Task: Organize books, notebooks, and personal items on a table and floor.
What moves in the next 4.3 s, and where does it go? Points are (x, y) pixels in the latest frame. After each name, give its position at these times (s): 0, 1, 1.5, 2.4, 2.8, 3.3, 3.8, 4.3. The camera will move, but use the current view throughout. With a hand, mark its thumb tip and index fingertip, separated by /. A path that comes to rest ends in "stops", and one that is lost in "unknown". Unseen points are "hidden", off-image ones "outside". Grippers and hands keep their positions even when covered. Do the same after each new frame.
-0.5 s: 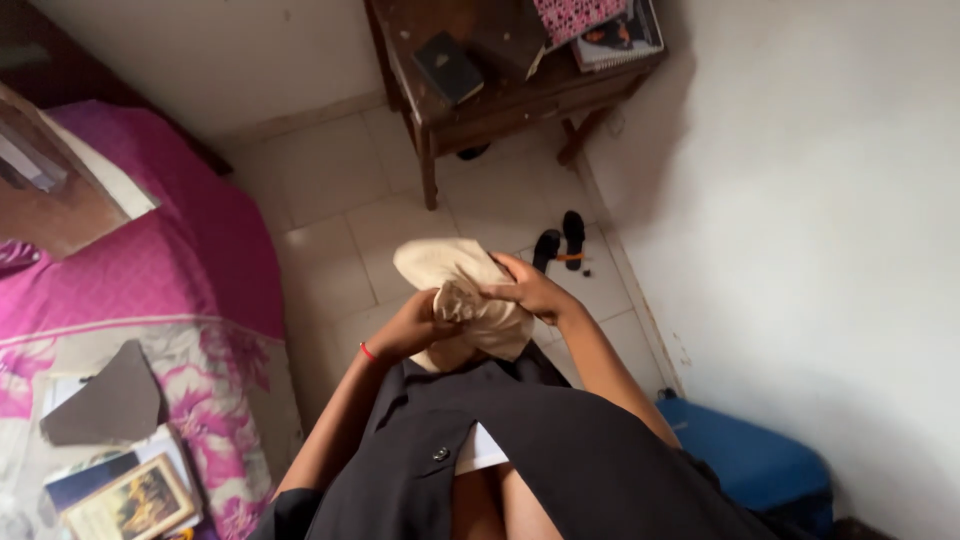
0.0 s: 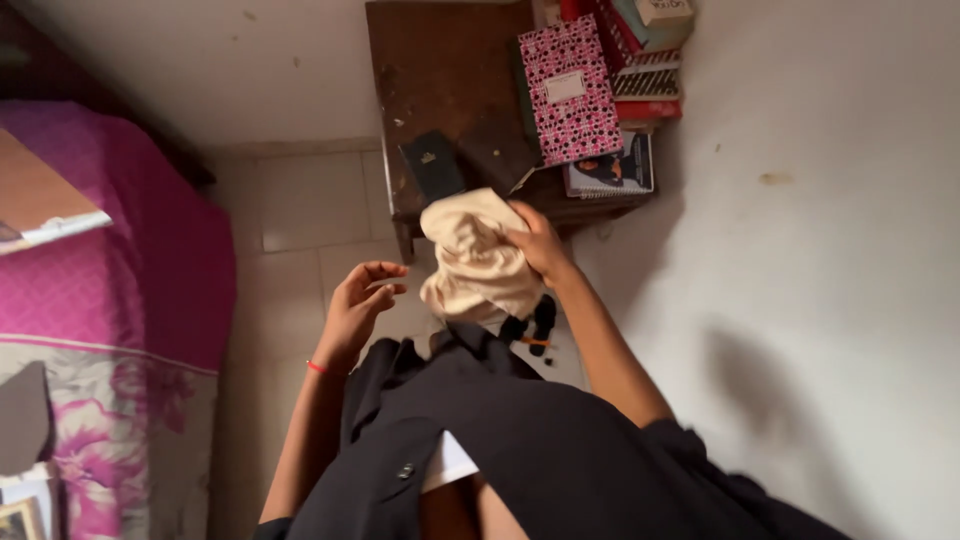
beige satin cloth: (480, 258) (529, 137) (447, 102) (437, 222) (420, 261) (293, 422) (98, 520) outside
left hand: (391, 289)/(397, 272) (502, 138)/(514, 123) (398, 129)/(404, 118) (419, 245)/(410, 236) (401, 271)/(384, 264) (294, 430)/(282, 429) (173, 494)/(155, 490) outside
right hand: (504, 232)/(503, 207) (551, 152)/(548, 133) (600, 88)/(595, 77) (495, 174)/(483, 105) (423, 234)/(415, 234) (271, 364)/(287, 373) (133, 465)/(95, 487) outside

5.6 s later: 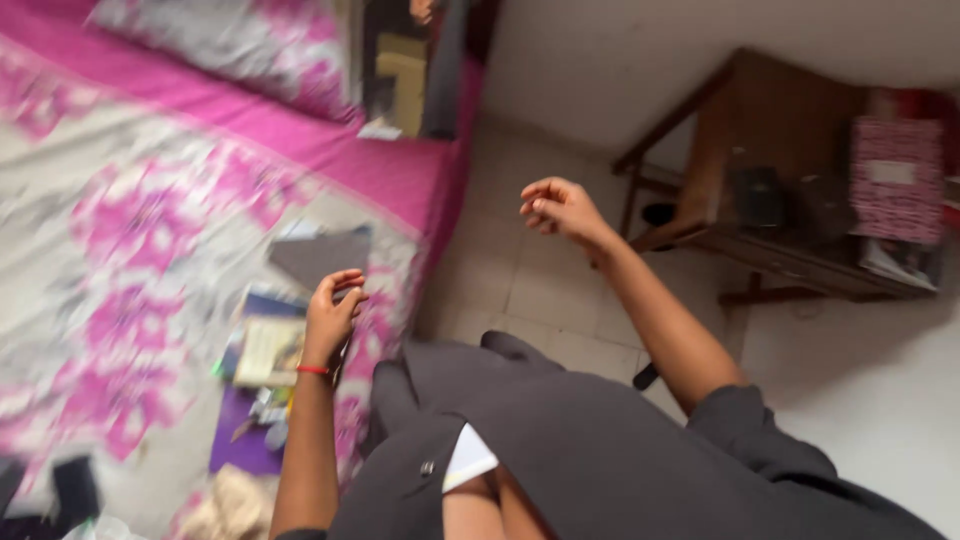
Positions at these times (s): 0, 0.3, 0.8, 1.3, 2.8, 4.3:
small black book with gold emblem: (754, 197) (754, 197) (754, 197) (754, 197) (805, 210) (582, 274)
left hand: (360, 289)/(358, 273) (495, 214)/(497, 200) (665, 184)/(676, 179) (778, 164)/(773, 151) (836, 182)/(831, 161) (621, 296)/(593, 317)
right hand: (536, 201)/(527, 196) (679, 202)/(670, 195) (820, 268)/(814, 261) (870, 230)/(865, 223) (888, 188)/(877, 185) (646, 268)/(622, 246)

